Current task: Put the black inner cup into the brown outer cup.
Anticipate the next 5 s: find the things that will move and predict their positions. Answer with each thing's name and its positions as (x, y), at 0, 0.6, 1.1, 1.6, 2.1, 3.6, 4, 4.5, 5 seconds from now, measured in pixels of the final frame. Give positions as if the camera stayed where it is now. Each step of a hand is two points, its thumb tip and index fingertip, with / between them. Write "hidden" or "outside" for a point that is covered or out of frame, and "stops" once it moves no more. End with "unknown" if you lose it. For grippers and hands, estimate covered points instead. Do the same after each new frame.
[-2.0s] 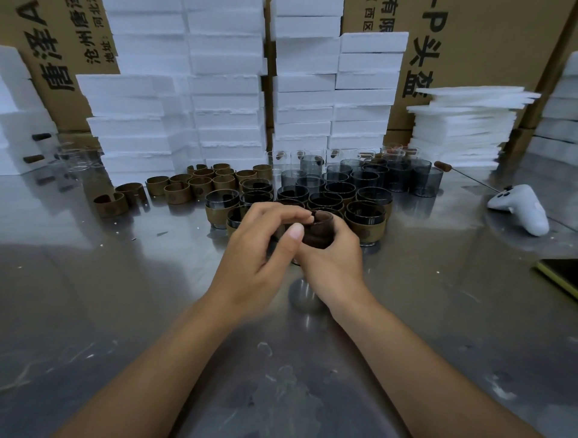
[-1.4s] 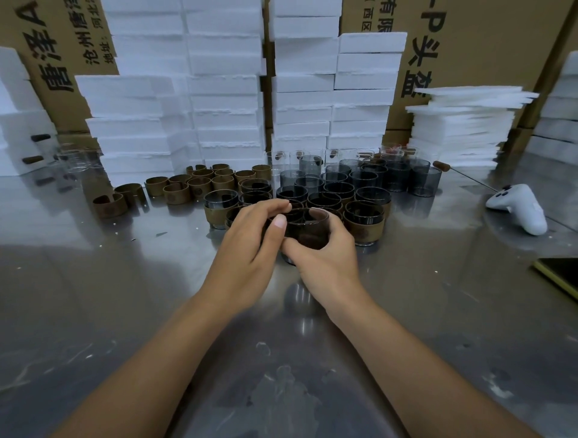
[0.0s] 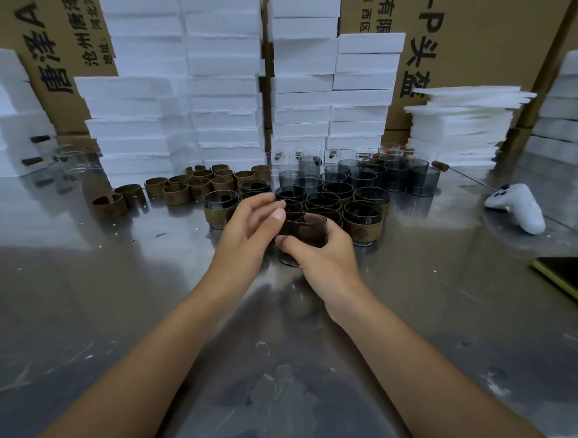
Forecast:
smoky black glass cup: (302, 235) (276, 226) (278, 224) (287, 226) (282, 224) (280, 221) (283, 220) (281, 227) (284, 226)
left hand: (287, 212)/(284, 196) (290, 225)/(277, 200) (300, 236)/(285, 202) (301, 235)/(290, 200) (299, 237)/(287, 198) (296, 233)/(285, 194) (302, 236)/(286, 195) (285, 216)/(288, 204) (288, 221)/(287, 211)
right hand: (273, 237)/(291, 215) (260, 253)/(300, 194) (302, 225)/(289, 224) (304, 217)/(274, 226) (308, 214)/(263, 247) (307, 211)/(263, 246) (306, 213)/(284, 235) (303, 203)/(275, 216) (288, 208)/(281, 213)

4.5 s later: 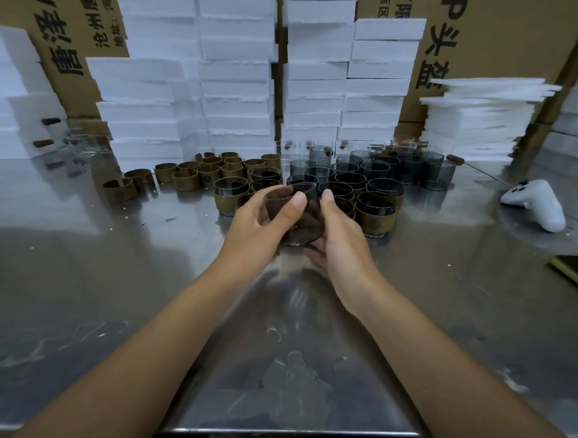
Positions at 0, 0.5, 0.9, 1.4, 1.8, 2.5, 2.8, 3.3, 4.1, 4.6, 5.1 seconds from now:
smoky black glass cup: (294, 214) (298, 212) (298, 205) (296, 204) (304, 204) (303, 198) (301, 196) (307, 203) (308, 200) (304, 202) (312, 208)
left hand: (301, 201)/(303, 191) (304, 207)/(301, 199) (298, 199)/(303, 190) (286, 189)/(305, 191) (295, 200)/(302, 194) (282, 189)/(312, 196) (279, 184)/(309, 194) (303, 200)/(309, 200) (290, 198)/(301, 200) (297, 203)/(310, 205) (311, 201)/(303, 175)
right hand: (318, 190)/(289, 202) (303, 194)/(296, 199) (315, 193)/(307, 180) (312, 193)/(287, 200) (303, 197)/(299, 197) (323, 189)/(305, 192) (321, 187)/(289, 197) (309, 197)/(297, 198) (319, 186)/(316, 179) (319, 195)/(317, 174) (330, 190)/(315, 190)

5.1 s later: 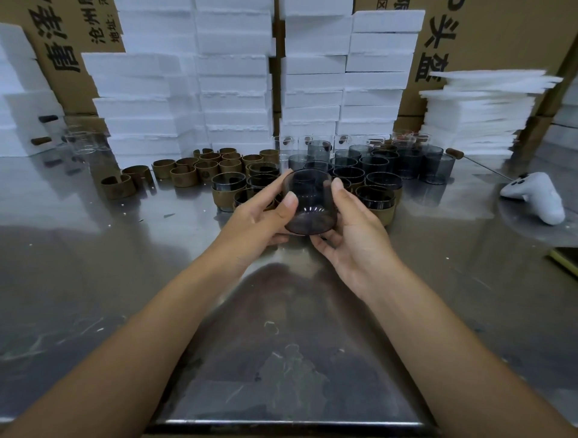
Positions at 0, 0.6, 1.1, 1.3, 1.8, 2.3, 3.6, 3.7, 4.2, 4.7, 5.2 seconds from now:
smoky black glass cup: (309, 201) (291, 189) (294, 194) (302, 192) (293, 199) (292, 201) (295, 212) (295, 211) (304, 211) (304, 206) (306, 198)
brown outer cup sleeve: (184, 175) (184, 175) (184, 175) (184, 175) (187, 178) (190, 180) (291, 172) (292, 171) (301, 180) (302, 180) (308, 177)
left hand: (307, 194)/(300, 169) (297, 190)/(301, 203) (294, 189)/(295, 192) (259, 171)/(279, 182) (198, 176)/(199, 165) (201, 175)/(190, 182) (296, 179)/(292, 173) (289, 177)/(291, 177) (305, 188)/(293, 146) (307, 195)/(296, 153) (305, 194)/(308, 170)
right hand: (327, 183)/(312, 184) (293, 195)/(301, 189) (298, 199)/(301, 195) (305, 196)/(299, 201) (301, 201)/(291, 206) (297, 202)/(291, 207) (301, 200)/(291, 198) (303, 198)/(291, 196) (333, 175)/(296, 180) (320, 176)/(305, 179) (318, 178)/(307, 172)

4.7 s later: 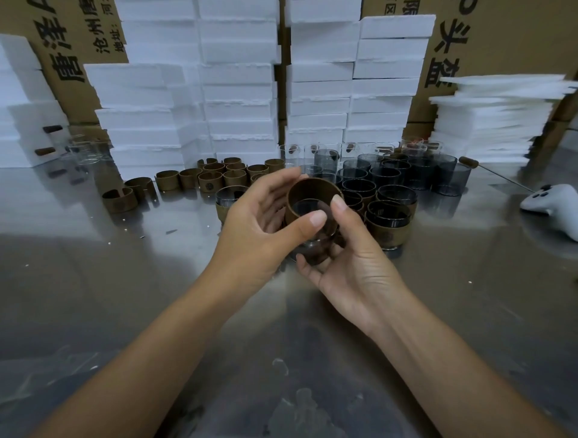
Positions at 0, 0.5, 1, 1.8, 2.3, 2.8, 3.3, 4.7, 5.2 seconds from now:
smoky black glass cup: (315, 231) (318, 221) (320, 217) (318, 211) (317, 202) (319, 207) (313, 224) (300, 252) (295, 236)
brown outer cup sleeve: (314, 205) (320, 201) (321, 200) (318, 195) (317, 199) (315, 214) (291, 219) (302, 267) (291, 250)
left hand: (319, 220)/(306, 172) (316, 219)/(319, 188) (311, 222)/(324, 190) (301, 209)/(312, 183) (307, 212)/(316, 193) (308, 235)/(302, 203) (314, 253)/(302, 196) (262, 190)/(271, 183) (265, 201)/(275, 193)
right hand: (333, 201)/(317, 203) (332, 202)/(319, 195) (331, 203)/(322, 195) (344, 192)/(311, 199) (358, 191)/(310, 193) (354, 197)/(318, 204) (343, 208)/(292, 223) (275, 272)/(306, 248) (280, 238)/(307, 196)

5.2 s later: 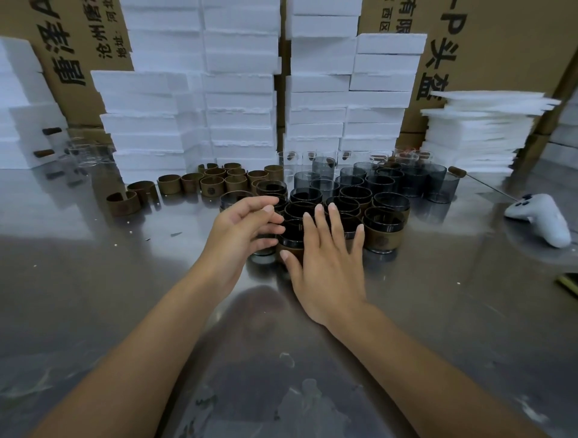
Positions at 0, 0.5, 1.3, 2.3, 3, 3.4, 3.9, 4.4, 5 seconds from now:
smoky black glass cup: (297, 239) (315, 238) (343, 235) (343, 235) hidden hidden hidden hidden hidden
brown outer cup sleeve: (294, 253) (312, 250) (343, 246) (343, 246) hidden hidden hidden hidden hidden
smoky black glass cup: (380, 184) (380, 184) (381, 183) (358, 159) (320, 229) (329, 226) (332, 222) (326, 226) (316, 240)
left hand: (270, 206)/(280, 200) (281, 215)/(290, 208) (300, 227)/(310, 225) (297, 213)/(304, 213) (304, 218)/(308, 201) (306, 205)/(308, 175) (318, 222)/(316, 184) (300, 212)/(306, 189) (309, 217)/(325, 203)
right hand: (284, 242)/(309, 202) (295, 222)/(311, 182) (403, 187)/(380, 181) (379, 140)/(377, 138) (306, 233)/(327, 193) (309, 225)/(338, 192) (315, 221)/(333, 199) (301, 233)/(316, 206) (282, 256)/(293, 223)

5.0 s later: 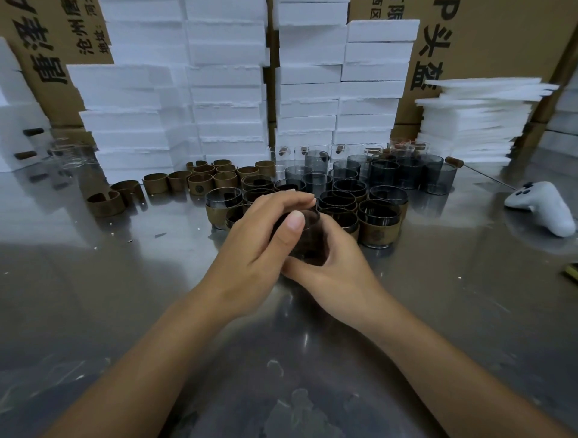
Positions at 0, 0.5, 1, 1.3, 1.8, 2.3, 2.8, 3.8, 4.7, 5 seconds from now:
smoky black glass cup: (305, 236) (312, 228) (321, 222) (309, 225) (311, 232) (318, 221) (314, 220) (297, 214) (298, 210) (301, 214)
left hand: (295, 210)/(314, 195) (296, 210)/(320, 207) (285, 209)/(302, 196) (282, 205)/(299, 188) (300, 210)/(322, 195) (283, 204)/(306, 196) (300, 215)/(296, 186) (314, 224)/(296, 185) (309, 228)/(295, 183) (313, 236)/(297, 183)
right hand: (269, 254)/(281, 218) (279, 237)/(293, 214) (291, 227)/(315, 199) (280, 240)/(293, 207) (270, 247)/(281, 218) (287, 231)/(299, 208) (284, 230)/(300, 205) (323, 211)/(308, 214) (327, 202)/(276, 236) (325, 208)/(297, 241)

